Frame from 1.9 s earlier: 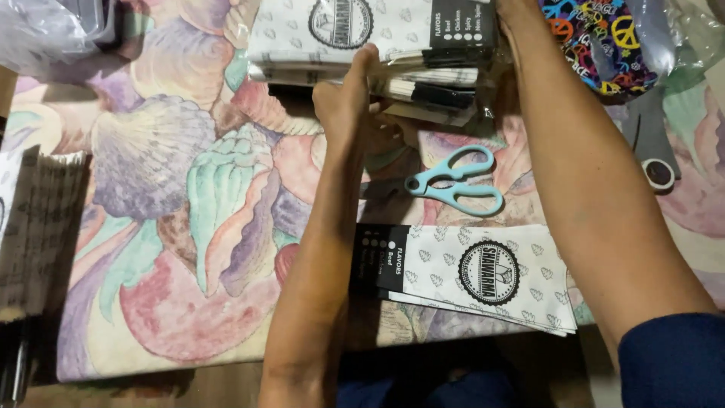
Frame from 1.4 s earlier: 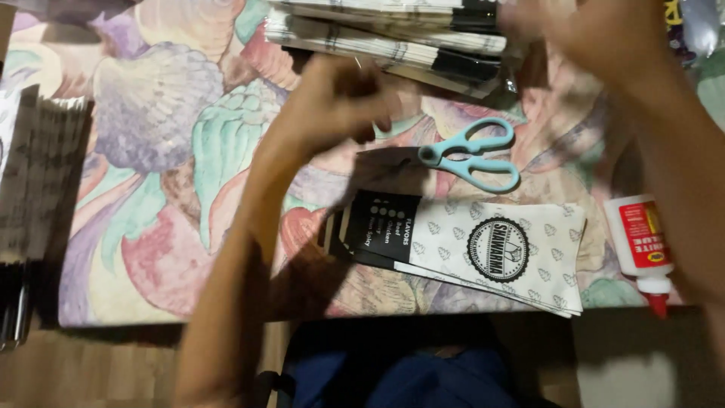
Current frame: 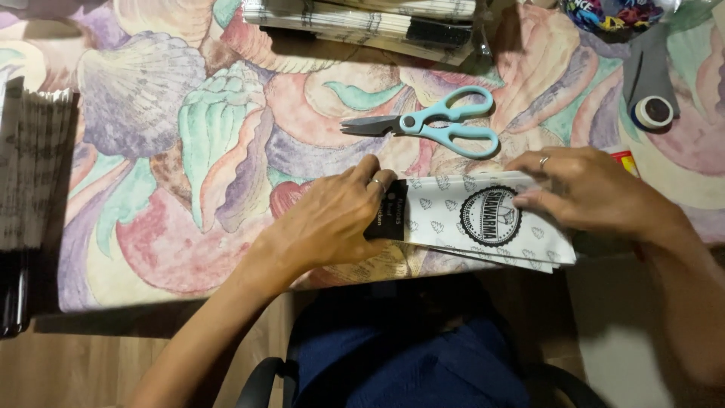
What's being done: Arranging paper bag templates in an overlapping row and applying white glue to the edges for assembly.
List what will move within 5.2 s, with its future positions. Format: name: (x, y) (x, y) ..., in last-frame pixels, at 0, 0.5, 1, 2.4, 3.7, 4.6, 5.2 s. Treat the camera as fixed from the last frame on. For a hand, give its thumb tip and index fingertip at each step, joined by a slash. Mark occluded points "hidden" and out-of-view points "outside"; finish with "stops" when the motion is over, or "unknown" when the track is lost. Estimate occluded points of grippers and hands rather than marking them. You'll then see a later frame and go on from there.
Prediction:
light blue scissors: (428, 124) (428, 124) (449, 126) (560, 93) stops
stack of shawarma bag templates: (453, 219) (421, 202) (316, 146) (319, 133) (319, 133) (324, 103) (319, 145)
shawarma paper bag template: hidden hidden hidden (402, 200) (402, 204) (426, 137) (329, 131)
left hand: (388, 246)/(388, 167) (383, 239)/(406, 146) (300, 209)/(276, 124) (393, 239)/(389, 235) (373, 236)/(364, 241) (277, 80)/(259, 118) (321, 169)/(290, 122)
right hand: (519, 208)/(505, 169) (508, 125)/(488, 107) (478, 156)/(471, 114) (533, 149)/(542, 137) (478, 223)/(480, 209) (545, 188)/(534, 161) (392, 147)/(392, 137)

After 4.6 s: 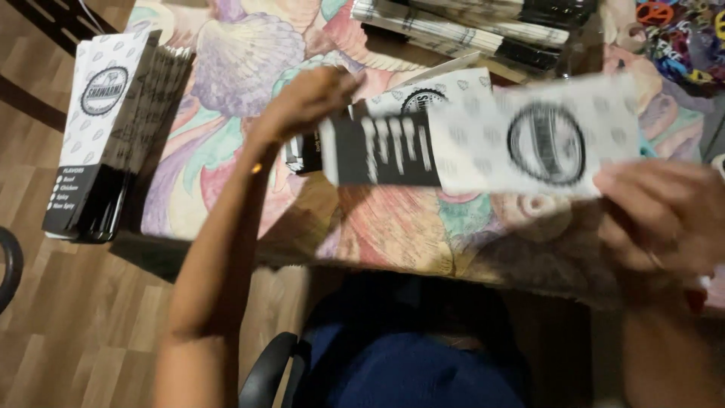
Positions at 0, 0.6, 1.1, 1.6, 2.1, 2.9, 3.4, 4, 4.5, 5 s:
stack of shawarma bag templates: (402, 100) (387, 137) (366, 151) (256, 127) (281, 149) stops
shawarma paper bag template: (498, 142) (399, 126) (407, 136) (417, 147) (431, 163) (481, 170) (648, 143) (549, 160) stops
shawarma paper bag template: hidden hidden hidden hidden hidden (449, 209) (426, 153) (433, 154) stops
left hand: (365, 72)/(340, 103) (382, 161)/(362, 114) (351, 171)/(323, 125) (273, 157)/(224, 112) (439, 193)/(438, 168) (448, 226)/(443, 187) (436, 215)/(439, 194) (518, 278)/(521, 259) (526, 265)/(522, 261) (512, 265)/(519, 253)
right hand: (609, 207)/(603, 179) (457, 150)/(459, 142) (486, 158)/(480, 137) (480, 194)/(472, 173) (418, 264)/(418, 234) (575, 265)/(557, 254) (546, 276)/(549, 236) (527, 283)/(541, 267) (541, 268)/(547, 271) (549, 271)/(547, 259)

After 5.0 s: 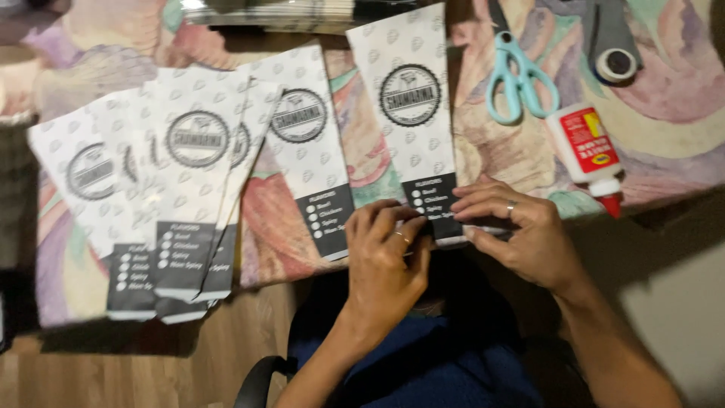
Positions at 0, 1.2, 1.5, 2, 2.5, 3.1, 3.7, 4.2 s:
shawarma paper bag template: (413, 125) (463, 127) stops
shawarma paper bag template: (306, 150) (377, 146) (377, 146) (374, 143) (393, 146) (417, 150) (429, 144) (428, 135)
shawarma paper bag template: (195, 176) (195, 176) (195, 176) (195, 176) (253, 171) (359, 156) (351, 160) (364, 154)
left hand: (425, 235)/(426, 222) (404, 257)/(397, 247) (400, 245)/(398, 240) (378, 244)/(394, 230) (310, 241)/(280, 216) (417, 225)/(380, 188) (376, 230)/(367, 206) (395, 272)/(386, 262)
right hand: (461, 229)/(454, 219) (419, 255)/(417, 244) (418, 241)/(419, 241) (425, 235)/(418, 233) (455, 237)/(423, 226) (460, 236)/(433, 226) (444, 234)/(438, 218) (402, 273)/(403, 256)

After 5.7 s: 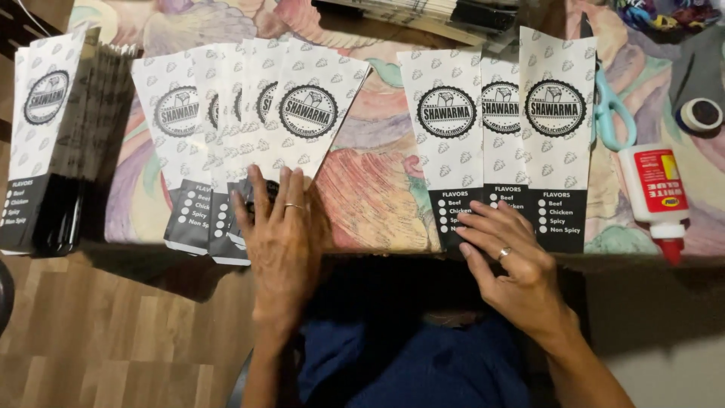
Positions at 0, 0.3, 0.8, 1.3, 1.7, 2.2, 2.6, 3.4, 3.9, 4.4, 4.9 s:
stack of shawarma bag templates: (227, 147) (227, 147) (227, 147) (227, 147) (227, 147) (227, 147) (227, 147) (227, 147) (227, 147) (225, 145) (199, 149)
shawarma paper bag template: (297, 144) (391, 150) (400, 139) (396, 140) (395, 142) (415, 137) stops
shawarma paper bag template: hidden (298, 145) (298, 145) (298, 145) (298, 145) (348, 146) (348, 141) (352, 141) (355, 142) (361, 147) (361, 147)
shawarma paper bag template: hidden hidden hidden hidden hidden (277, 143) (277, 143) (277, 143) (302, 144) stops
left hand: (315, 212)/(315, 181) (383, 237)/(403, 185) (399, 233)/(395, 222) (396, 243)/(395, 236) (375, 234)/(390, 223) (362, 222)/(351, 194) (373, 236)/(358, 203) (341, 237)/(344, 227) (314, 229)/(315, 205) (280, 211)/(272, 181) (276, 238)/(277, 224)
right hand: (459, 243)/(454, 232) (457, 241)/(449, 229) (429, 252)/(430, 237) (401, 243)/(404, 242) (406, 238)/(407, 236) (420, 239)/(412, 227) (397, 239)/(390, 229) (369, 238)/(371, 235) (373, 243)/(357, 231) (313, 252)/(306, 230) (317, 253)/(316, 240)

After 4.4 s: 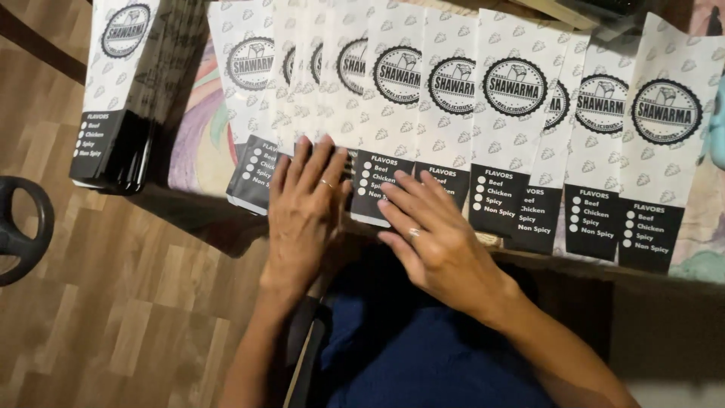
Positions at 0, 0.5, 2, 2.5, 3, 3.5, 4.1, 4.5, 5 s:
stack of shawarma bag templates: (294, 104) (277, 104) (277, 104) (246, 98) (253, 100) stops
shawarma paper bag template: hidden (310, 95) (310, 95) (268, 87) (336, 107) (334, 101) (335, 106) (342, 106) (377, 104)
left hand: (346, 181)/(344, 149) (341, 209)/(349, 195) (338, 189)/(331, 169) (281, 159)/(271, 141) (357, 194)/(340, 168) (319, 205)/(319, 192) (315, 206)/(316, 202) (311, 199)/(316, 189) (350, 213)/(352, 196)
right hand: (382, 229)/(379, 206) (385, 230)/(388, 217) (392, 222)/(385, 204) (395, 220)/(390, 200) (394, 220)/(389, 202) (359, 220)/(356, 204) (330, 211)/(338, 212) (345, 210)/(344, 204) (444, 220)/(450, 202)

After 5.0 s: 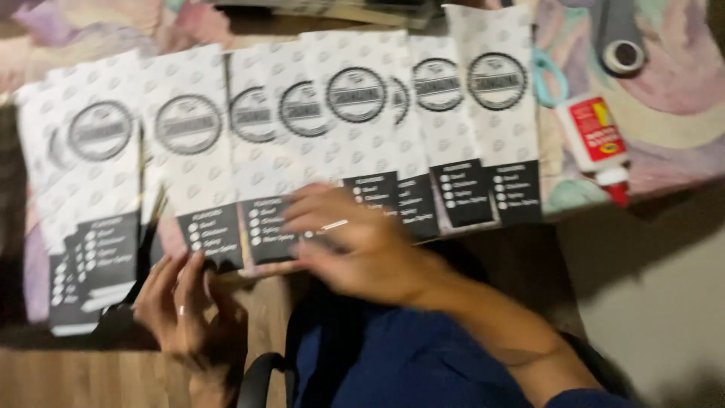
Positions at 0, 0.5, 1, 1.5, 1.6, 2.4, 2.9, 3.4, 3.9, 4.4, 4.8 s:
white glue bottle: (595, 138) (603, 125) (636, 112) (647, 152) (635, 157) (581, 173) (612, 173) (636, 171) (623, 176) (575, 176) (524, 183)
left hand: (203, 277)/(203, 258) (456, 201)/(465, 190) (482, 183)/(481, 160) (509, 180)/(511, 161) (515, 187)/(511, 164) (510, 217)/(511, 166) (513, 195)/(508, 167) (493, 177)/(509, 164) (501, 175)/(511, 168) (470, 211)/(467, 186) (464, 219)/(462, 188)
right hand: (299, 245)/(294, 227) (595, 142)/(622, 119) (620, 125)/(637, 107) (635, 168)/(682, 142) (621, 175)/(665, 148) (560, 194)/(595, 162) (594, 192)/(641, 160) (617, 190)/(655, 163) (621, 189)/(665, 172) (566, 192)/(602, 166) (511, 204)/(540, 172)

